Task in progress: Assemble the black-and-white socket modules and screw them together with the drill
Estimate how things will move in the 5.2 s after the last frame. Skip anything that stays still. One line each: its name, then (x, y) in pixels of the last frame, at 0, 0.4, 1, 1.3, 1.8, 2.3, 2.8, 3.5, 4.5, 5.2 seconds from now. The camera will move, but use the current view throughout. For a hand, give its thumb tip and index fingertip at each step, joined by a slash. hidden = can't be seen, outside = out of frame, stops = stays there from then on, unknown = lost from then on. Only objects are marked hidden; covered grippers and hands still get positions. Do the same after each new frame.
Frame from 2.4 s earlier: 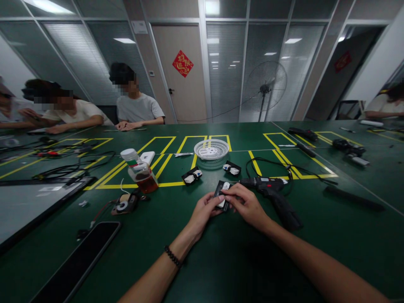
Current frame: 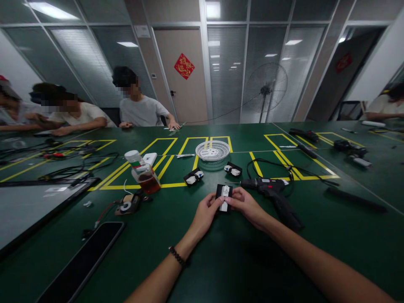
black-and-white socket module: (224, 198) (225, 199) (222, 199) (222, 198) (218, 192) (215, 176) (212, 177) (208, 173) (217, 171) (217, 171)
black-and-white socket module: (194, 177) (194, 177) (194, 177) (194, 177) (194, 177) (193, 175) (195, 174) (196, 186) (226, 193) (228, 195)
left hand: (223, 197)/(225, 193) (223, 198)/(226, 194) (220, 196)/(225, 195) (221, 197)/(224, 194) (216, 193)/(219, 188) (196, 177)/(194, 172) (199, 176)/(194, 171) (194, 180)/(200, 183) (226, 191)/(229, 189) (225, 193)/(227, 191)
right hand: (229, 199)/(231, 195) (230, 200)/(232, 194) (228, 201)/(228, 197) (227, 200)/(227, 196) (222, 193)/(224, 187) (216, 181)/(218, 168) (213, 183)/(209, 169) (211, 173)/(207, 163) (232, 193)/(227, 186) (235, 191)/(228, 190)

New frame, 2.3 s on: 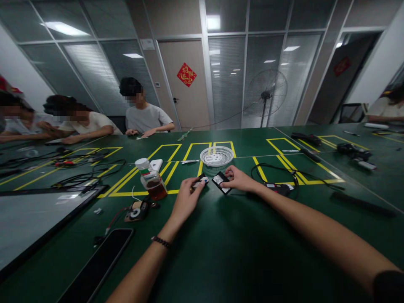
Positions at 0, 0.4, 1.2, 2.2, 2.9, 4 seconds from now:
black-and-white socket module: (201, 182) (202, 180) (203, 193) (233, 199) (235, 201) (237, 202)
left hand: (204, 184)/(201, 178) (206, 182)/(200, 177) (202, 187)/(207, 189) (233, 197)/(235, 195) (232, 198)/(233, 196) (233, 199)/(237, 198)
right hand: (222, 187)/(224, 174) (220, 189)/(215, 175) (217, 179)/(213, 170) (239, 199)/(234, 192) (242, 197)/(235, 195) (242, 196)/(239, 198)

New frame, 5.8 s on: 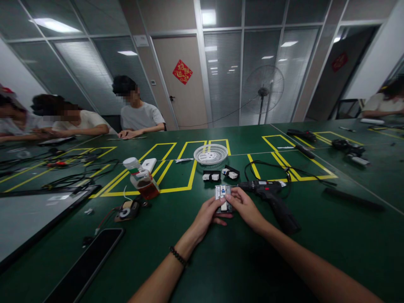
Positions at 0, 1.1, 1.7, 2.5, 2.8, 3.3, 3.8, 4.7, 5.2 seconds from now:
black-and-white socket module: (223, 199) (206, 187) (196, 190) (200, 185) (197, 185) (199, 187) stops
black cordless drill: (270, 194) (271, 193) (277, 198) (265, 190) (264, 182) (262, 201) stops
left hand: (224, 199)/(229, 196) (208, 189)/(210, 189) (199, 191)/(200, 189) (202, 187)/(203, 185) (201, 188)/(201, 185) (204, 190)/(203, 186) stops
right hand: (229, 196)/(227, 193) (271, 200)/(279, 193) (279, 198)/(264, 196) (259, 193)/(249, 199) (257, 184)/(246, 187) (255, 210)/(250, 213) stops

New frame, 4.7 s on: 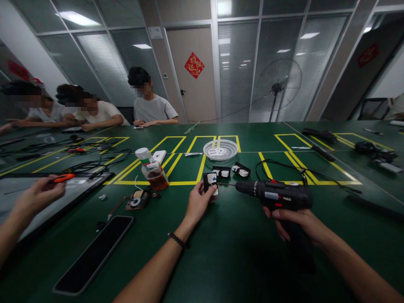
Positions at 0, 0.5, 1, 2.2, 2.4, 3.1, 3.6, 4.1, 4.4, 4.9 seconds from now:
right hand: (275, 212)/(268, 214) (275, 213)/(268, 215) (274, 213)/(268, 216) (275, 210)/(268, 217) (272, 212)/(266, 216) (272, 213)/(267, 218) (272, 213)/(270, 222) stops

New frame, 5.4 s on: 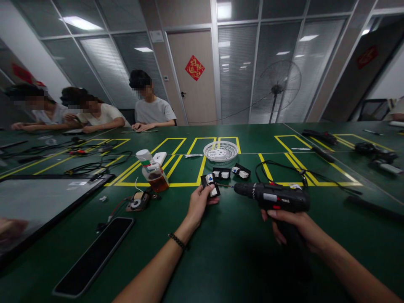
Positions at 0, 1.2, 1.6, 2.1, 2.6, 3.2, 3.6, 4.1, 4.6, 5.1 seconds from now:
left hand: (212, 185)/(213, 186) (217, 189)/(212, 182) (216, 191)/(206, 181) (217, 191)/(211, 184) stops
right hand: (272, 211)/(266, 218) (271, 215)/(265, 221) (271, 216)/(267, 223) (272, 222)/(268, 221) (270, 219)/(266, 221) (270, 215)/(269, 226) stops

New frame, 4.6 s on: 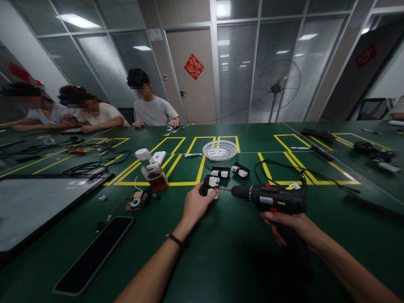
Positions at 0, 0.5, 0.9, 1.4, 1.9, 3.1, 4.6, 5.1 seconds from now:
black-and-white socket module: (211, 185) (211, 185) (211, 186) (211, 186) (206, 183) (215, 189) (216, 189) (219, 187)
black cordless drill: (280, 207) (280, 207) (280, 207) (280, 207) (283, 205) (284, 191) stops
left hand: (216, 189)/(209, 183) (216, 190)/(208, 183) (216, 189)/(208, 183) (216, 190)/(209, 183) (207, 182)/(210, 186) (216, 189)/(219, 192) (217, 200)/(213, 183) (221, 199)/(216, 181)
right hand: (269, 213)/(268, 224) (268, 213)/(269, 224) (268, 213)/(268, 224) (269, 214)/(268, 224) (272, 210)/(268, 218) (285, 188)/(292, 192) (228, 194)/(227, 192) (224, 194)/(223, 199)

